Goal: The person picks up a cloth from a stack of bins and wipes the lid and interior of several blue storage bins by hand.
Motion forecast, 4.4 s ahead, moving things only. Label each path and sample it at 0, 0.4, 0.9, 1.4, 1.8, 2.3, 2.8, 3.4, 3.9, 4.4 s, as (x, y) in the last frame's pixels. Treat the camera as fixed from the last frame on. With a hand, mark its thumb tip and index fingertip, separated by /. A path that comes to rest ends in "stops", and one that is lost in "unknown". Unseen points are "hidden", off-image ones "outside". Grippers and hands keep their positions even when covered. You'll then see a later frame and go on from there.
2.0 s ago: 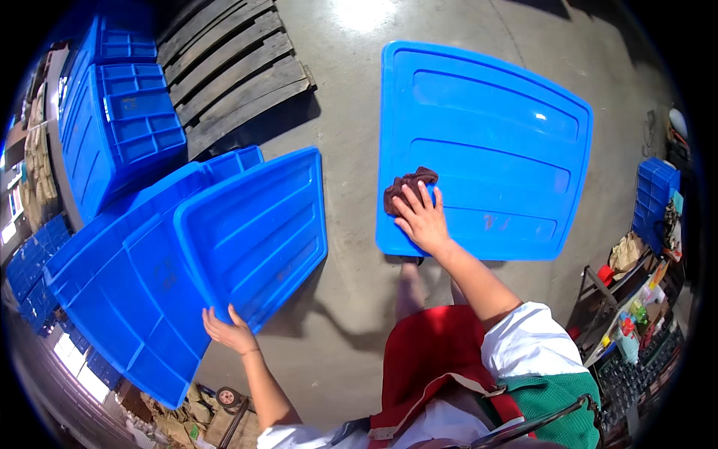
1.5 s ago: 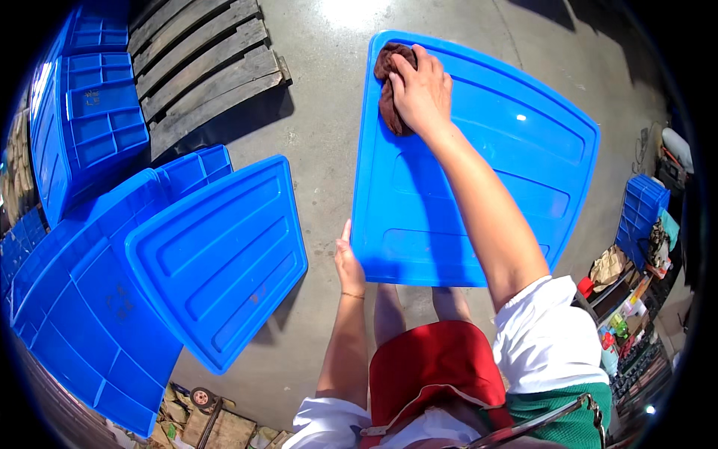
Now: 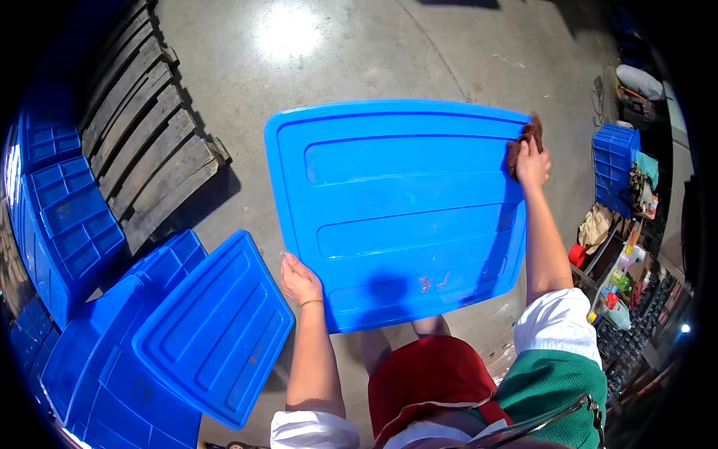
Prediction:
brown cleaning cloth: (524, 146) (332, 156) (396, 159) (409, 212) (434, 217) (402, 233) (494, 253) (464, 279) (368, 313) (512, 168)
left hand: (290, 253)/(294, 256) (286, 253)/(288, 256) (284, 253)/(289, 258) (287, 253)/(286, 253) (279, 254)/(277, 253) (274, 252)/(268, 251) (271, 250)/(264, 250) (266, 250)/(260, 251) (268, 252)/(260, 252) (270, 256)/(263, 255)
right hand: (515, 142)/(522, 131) (307, 185)/(308, 162) (374, 184)/(380, 174) (371, 246)/(374, 240) (424, 235)/(425, 216) (390, 251)/(398, 240) (476, 261)/(483, 251) (454, 289)/(456, 285) (368, 333)/(363, 326) (509, 177)/(514, 161)

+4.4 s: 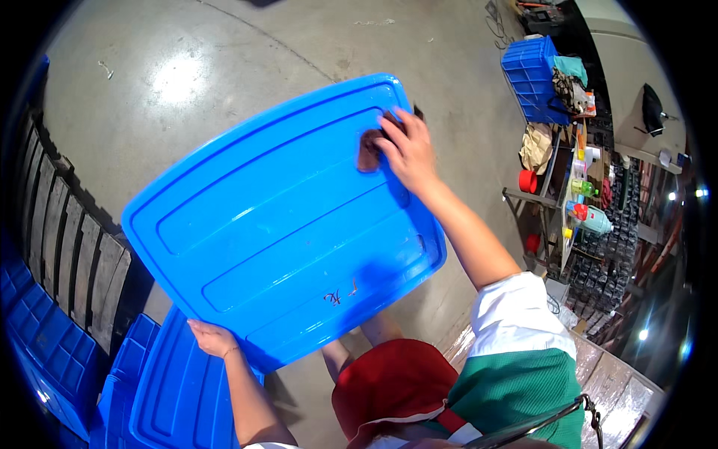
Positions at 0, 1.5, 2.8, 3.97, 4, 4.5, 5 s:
brown cleaning cloth: (385, 137) (387, 129) (420, 199) (385, 261) (381, 254) (288, 256) (432, 239)
blue bin lid with red writing: (296, 222) (295, 227) (296, 226) (296, 226) (293, 228) (297, 227) (301, 252)
left hand: (192, 320)/(191, 319) (191, 319)/(191, 319) (189, 317)/(190, 315) (188, 316)/(191, 315) (188, 317)/(191, 316) (200, 308)/(199, 308) (225, 367)/(220, 367)
right hand: (386, 148)/(385, 129) (379, 141)/(377, 117) (406, 219)/(402, 200) (403, 257)/(395, 242) (403, 254)/(398, 236) (289, 286)/(281, 258) (441, 225)/(438, 213)

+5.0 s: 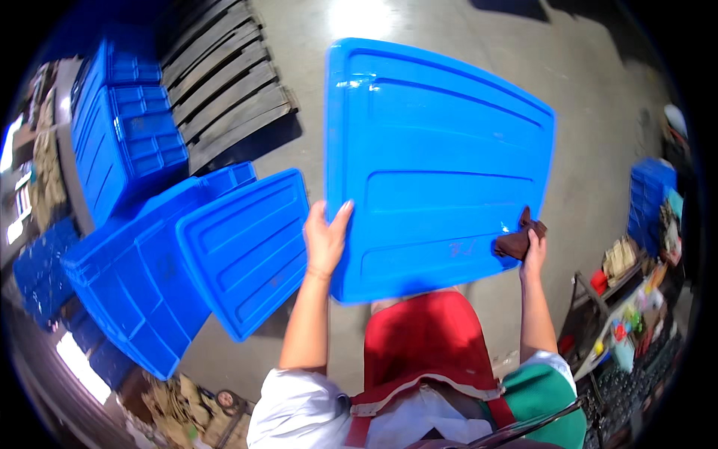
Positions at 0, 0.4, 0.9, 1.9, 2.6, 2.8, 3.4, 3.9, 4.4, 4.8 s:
brown cleaning cloth: (519, 238) (524, 260) (530, 280) (478, 289) (449, 323) (472, 325) (433, 395) (458, 273) (424, 185) (399, 158)
blue bin lid with red writing: (441, 177) (256, 223) (205, 295) (255, 226) stops
blue plastic storage bin: hidden (436, 168) (436, 168) (436, 168) (436, 168) (436, 168) (436, 168) (436, 168) (436, 168) (416, 148)
left hand: (347, 206)/(336, 208) (183, 384)/(177, 369) (148, 391)/(153, 389) (320, 278)/(317, 271) (403, 351)/(400, 339) (429, 370)/(418, 357) (447, 423)/(426, 406) (375, 279)/(374, 272) (381, 193)/(375, 185) (330, 213)/(309, 208)
right hand: (531, 230)/(532, 223) (541, 254)/(540, 245) (545, 273)/(545, 267) (493, 294)/(494, 273) (505, 299)/(511, 301) (524, 286)/(530, 286) (466, 367)/(458, 352) (496, 282)/(499, 277) (452, 161)/(452, 152) (397, 183)/(392, 166)

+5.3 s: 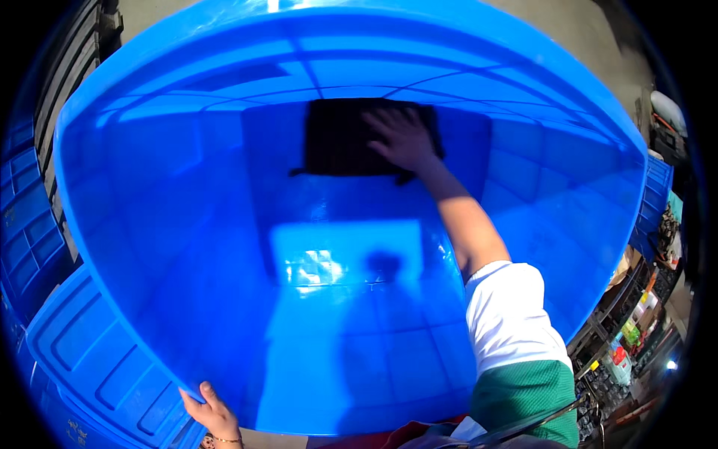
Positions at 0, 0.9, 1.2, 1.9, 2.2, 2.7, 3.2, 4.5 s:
brown cleaning cloth: (366, 138) (441, 142) (449, 218) (310, 226) (393, 253) (471, 149) (453, 247) (342, 350)
blue plastic storage bin: (353, 208) (365, 235) (358, 251) (344, 249) (350, 254) (350, 265) (339, 277) (361, 282)
left hand: (200, 381)/(191, 373) (189, 378)/(181, 373) (194, 376)/(183, 367) (188, 380)/(177, 375) (191, 378)/(180, 375) (183, 371)/(174, 365) (193, 370)/(181, 363) (209, 358)/(200, 357)
right hand: (373, 143)/(370, 114) (436, 152)/(458, 125) (429, 241)/(460, 223) (312, 277)/(292, 263) (417, 279)/(397, 269) (467, 191)/(477, 158) (445, 277)/(447, 267) (335, 392)/(332, 366)

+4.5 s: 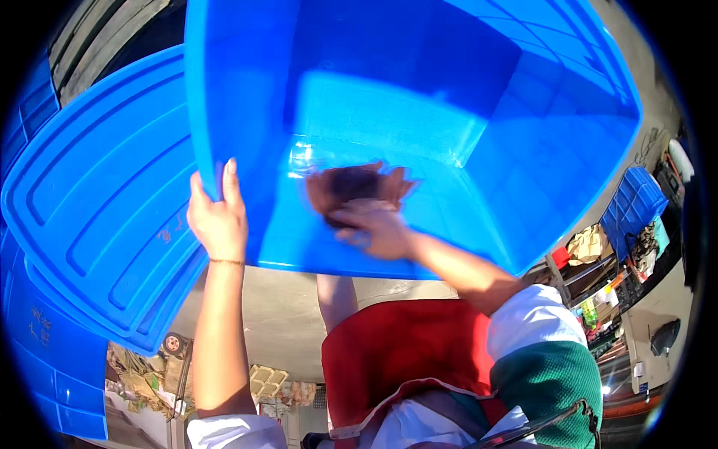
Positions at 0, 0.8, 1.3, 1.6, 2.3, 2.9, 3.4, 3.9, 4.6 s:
brown cleaning cloth: (357, 194) (480, 267) (432, 414) (411, 441) outside outside outside (210, 441) (281, 403)
blue plastic storage bin: (398, 118) (420, 103) (443, 91) stops
left hand: (232, 163)/(218, 169) (245, 147)/(212, 141) (307, 382)/(393, 345) (360, 418)/(393, 387) outside outside outside (207, 436)/(207, 434) (280, 403)/(281, 402)
right hand: (344, 237)/(341, 213) (498, 285)/(497, 259) outside/(477, 423) outside outside outside outside/(223, 446) (210, 448)/(209, 446) (224, 402)/(215, 394)

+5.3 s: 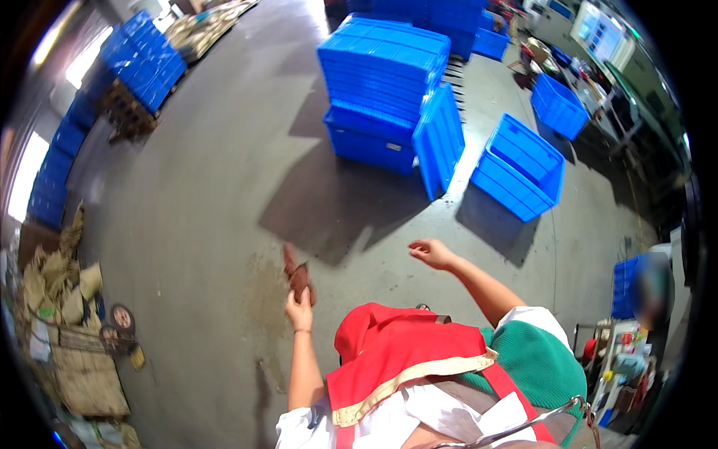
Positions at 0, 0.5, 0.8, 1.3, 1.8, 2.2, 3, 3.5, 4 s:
brown cleaning cloth: (298, 277) (496, 206) (491, 184) (496, 135) (481, 141) (515, 161) (517, 144) (493, 59) (325, 44)
blue bin lid with red writing: (444, 137) (444, 137) (444, 137) (444, 137) (444, 137) (443, 127) (473, 80) (416, 36) (387, 45)
left hand: (309, 290)/(303, 290) (480, 183)/(487, 182) (474, 157)/(481, 161) (490, 128)/(490, 129) (453, 138)/(448, 142) (416, 146)/(403, 150) (463, 71)/(461, 74) (353, 30)/(358, 33) (312, 64)/(324, 65)
right hand: (413, 249)/(412, 243) (495, 225)/(491, 211) (505, 190)/(499, 189) (504, 125)/(501, 126) (487, 135)/(485, 139) (517, 153)/(515, 159) (517, 136)/(516, 140) (497, 51)/(495, 51) (330, 47)/(325, 44)

